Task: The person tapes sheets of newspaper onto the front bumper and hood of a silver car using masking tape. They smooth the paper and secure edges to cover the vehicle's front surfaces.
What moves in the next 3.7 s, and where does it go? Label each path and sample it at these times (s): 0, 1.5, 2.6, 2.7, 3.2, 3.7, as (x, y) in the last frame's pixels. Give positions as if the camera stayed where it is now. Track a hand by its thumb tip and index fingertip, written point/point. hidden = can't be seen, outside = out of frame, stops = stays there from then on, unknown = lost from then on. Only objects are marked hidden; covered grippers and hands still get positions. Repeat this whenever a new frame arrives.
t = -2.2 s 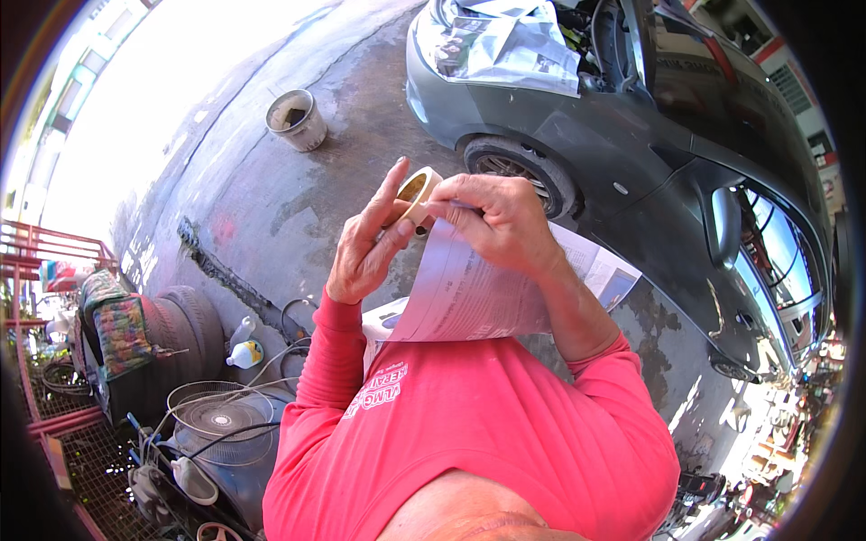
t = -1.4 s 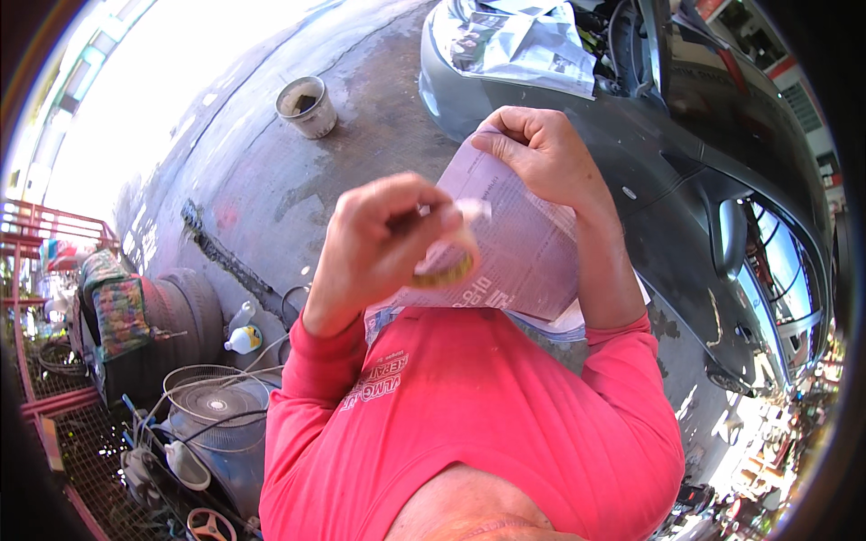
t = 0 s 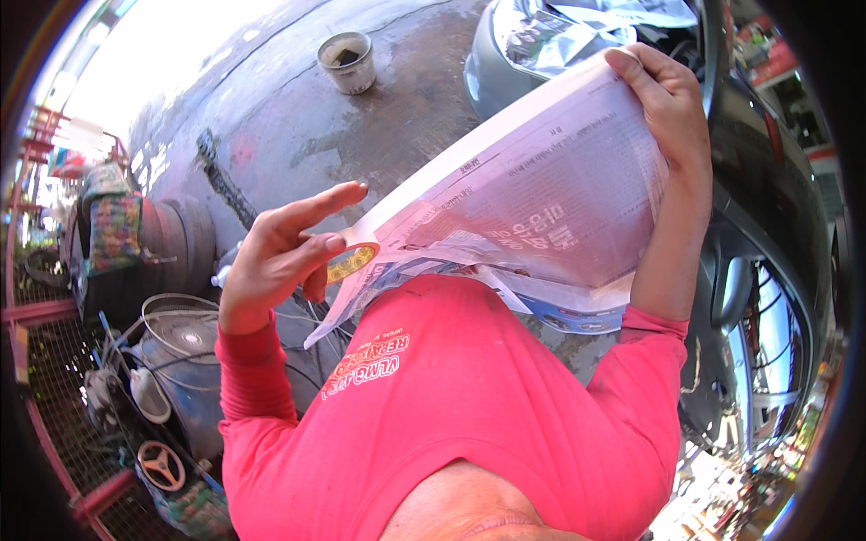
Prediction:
roll of masking tape: (346, 261) (394, 288) (469, 221) (468, 221) (458, 203) (471, 232)
newspaper sheet with blue ads and a portrait: (521, 223) (579, 237) (639, 220) (637, 218) (635, 228) (643, 279)
left hand: (346, 233)/(359, 188) (410, 256)/(437, 224) (476, 191)/(496, 180) (476, 190)/(495, 179) (480, 206)/(492, 179) (482, 221)/(500, 203)
right hand: (608, 58)/(601, 61) (730, 41)/(718, 33) unknown

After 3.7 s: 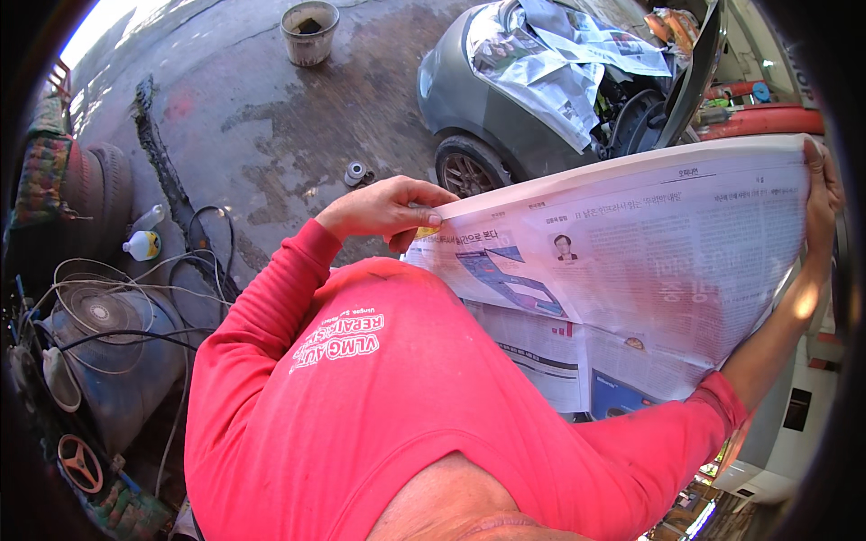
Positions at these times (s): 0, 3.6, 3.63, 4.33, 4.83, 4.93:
roll of masking tape: (425, 230) (350, 215) (351, 215) (389, 213) (421, 199) (414, 203)
newspaper sheet with blue ads and a portrait: (595, 298) (579, 311) (579, 311) (600, 319) (621, 329) (621, 332)
left hand: (441, 220)/(458, 205) (357, 229)/(376, 194) (359, 228)/(378, 195) (396, 219)/(393, 215) (416, 206)/(419, 202) (407, 207)/(410, 207)
right hand: (808, 149)/(797, 140) (811, 253)/(808, 250) (810, 255)/(807, 251) (756, 304)/(751, 306) (748, 366)/(745, 364) (744, 386)/(742, 380)

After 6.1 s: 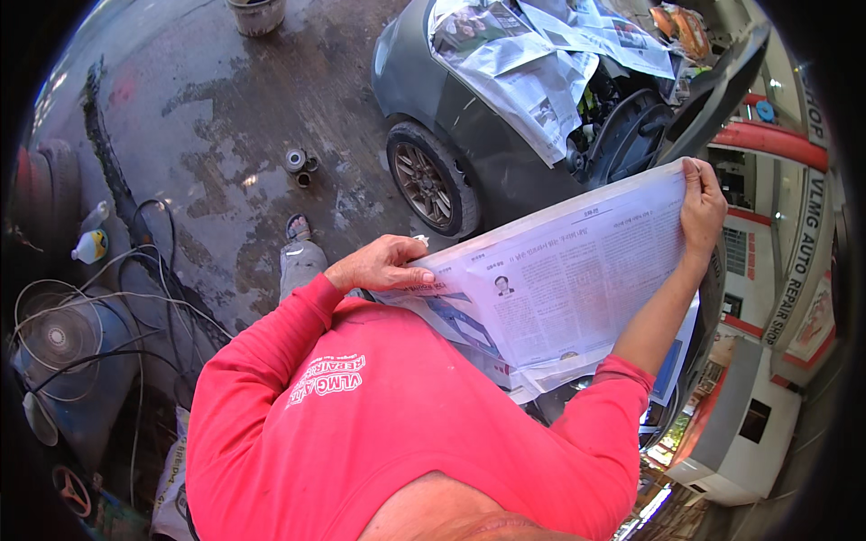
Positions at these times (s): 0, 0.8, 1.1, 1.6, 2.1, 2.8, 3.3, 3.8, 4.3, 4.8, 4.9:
roll of masking tape: (418, 243) (403, 210) (412, 202) (418, 186) (417, 201) (416, 200) (412, 201) (421, 198) (414, 201) (354, 239) (343, 237)
newspaper sheet with blue ads and a portrait: (541, 304) (535, 181) (539, 176) (554, 168) (548, 180) (539, 181) (553, 189) (560, 191) (554, 192) (569, 187) (570, 190)
left hand: (432, 280)/(423, 276) (420, 208)/(424, 213) (429, 198)/(431, 206) (437, 180)/(439, 186) (437, 195)/(435, 203) (436, 193)/(435, 202) (429, 199)/(430, 206) (441, 192)/(441, 200) (436, 197)/(436, 203) (373, 224)/(373, 229) (362, 221)/(363, 226)
right hand: (688, 160)/(688, 162) outside outside outside (487, 6)/(497, 4) (471, 33)/(465, 13) (473, 105)/(467, 82) (459, 148)/(450, 130) (457, 150)/(449, 133) (462, 188)/(455, 170) (460, 196)/(454, 177)

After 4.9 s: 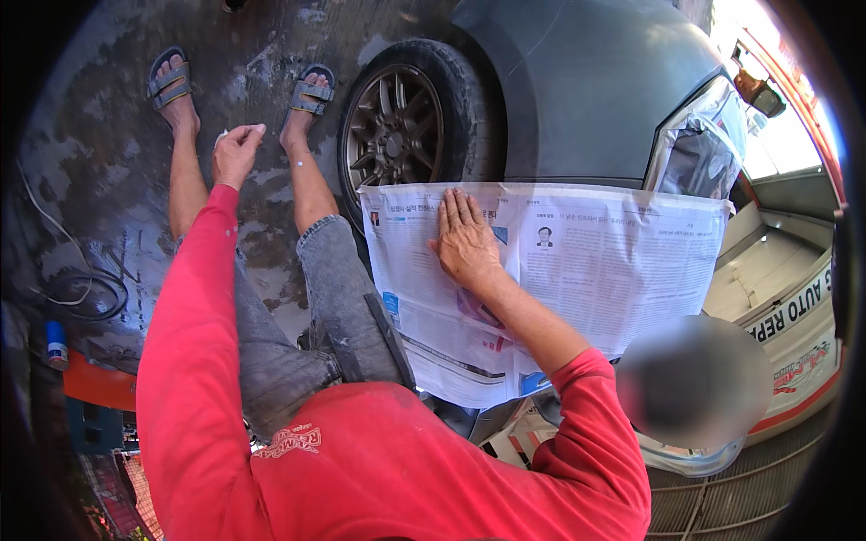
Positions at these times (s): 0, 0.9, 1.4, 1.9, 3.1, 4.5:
roll of masking tape: (223, 137) (230, 215) (255, 320) (397, 422) hidden (98, 243)
newspaper sheet with blue ads and a portrait: (521, 298) (508, 251) (539, 275) stops
left hand: (268, 131)/(263, 132) (83, 256)/(81, 246) (236, 351)/(273, 269) (376, 423)/(459, 389) (178, 214)/(164, 208) (108, 262)/(103, 199)
right hand: (432, 238)/(445, 200) (663, 140)/(708, 155) (408, 337)/(442, 240) (376, 392)/(365, 372) (524, 362)/(517, 354) (483, 343)/(488, 334)

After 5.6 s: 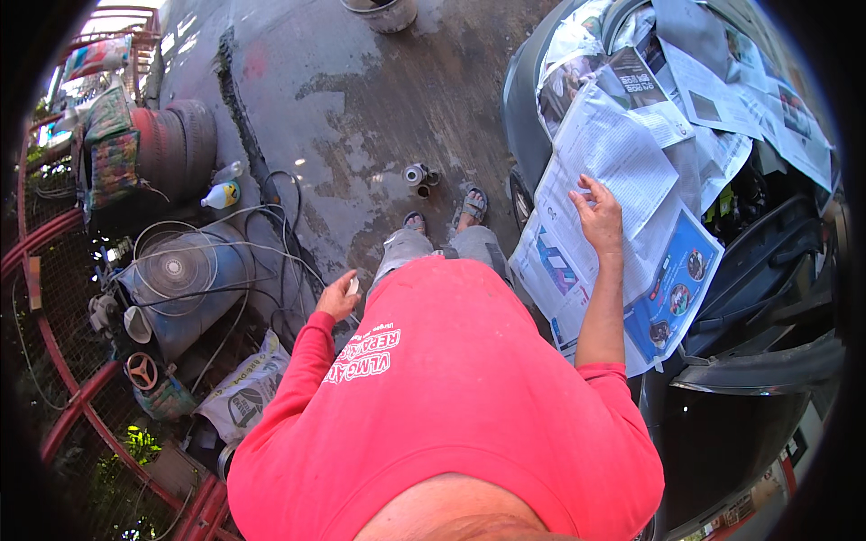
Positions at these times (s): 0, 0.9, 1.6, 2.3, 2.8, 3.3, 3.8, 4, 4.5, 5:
roll of masking tape: (352, 287) hidden hidden hidden hidden hidden hidden hidden hidden outside
left hand: (360, 296)/(356, 272) (306, 158)/(294, 165) (305, 94)/(300, 91) (354, 4)/(350, 5) outside outside outside outside outside outside
right hand: (569, 195)/(579, 177) (351, 217)/(356, 222) (340, 166)/(343, 175) (412, 13)/(413, 27) outside outside outside outside outside outside

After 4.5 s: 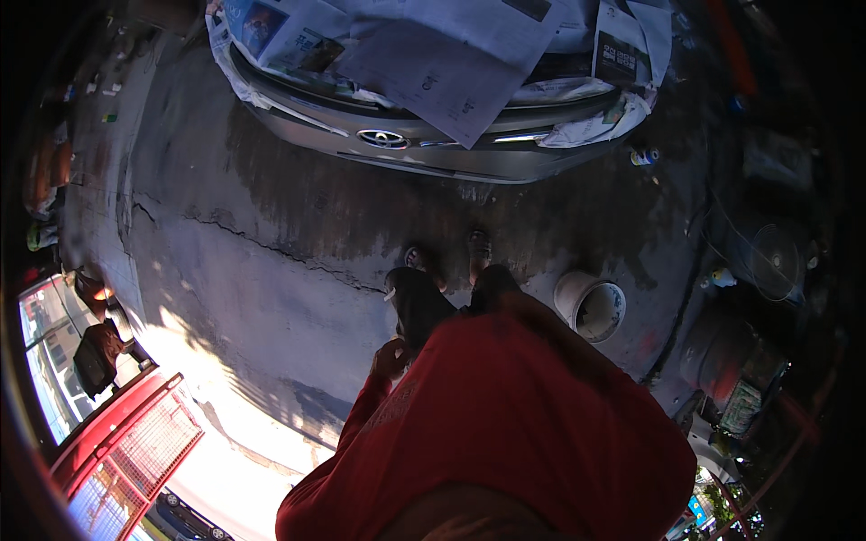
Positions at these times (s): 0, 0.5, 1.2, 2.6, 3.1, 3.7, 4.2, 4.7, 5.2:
roll of masking tape: hidden (372, 116) (395, 97) (397, 89) (385, 84) (396, 91) (394, 86) (393, 87) hidden
left hand: (412, 351)/(407, 350) (416, 154)/(411, 119) (420, 109)/(415, 94) (426, 104)/(411, 84) (427, 101)/(412, 79) (428, 106)/(415, 89) (417, 99)/(406, 84) (424, 101)/(407, 81) (428, 105)/(421, 83)
right hand: (473, 295)/(473, 285) (457, 275)/(459, 268) (498, 183)/(501, 176) (554, 158)/(554, 141) (509, 154)/(529, 142) (509, 133)/(525, 123) (518, 138)/(527, 127) (515, 125)/(523, 128) (463, 182)/(462, 175)

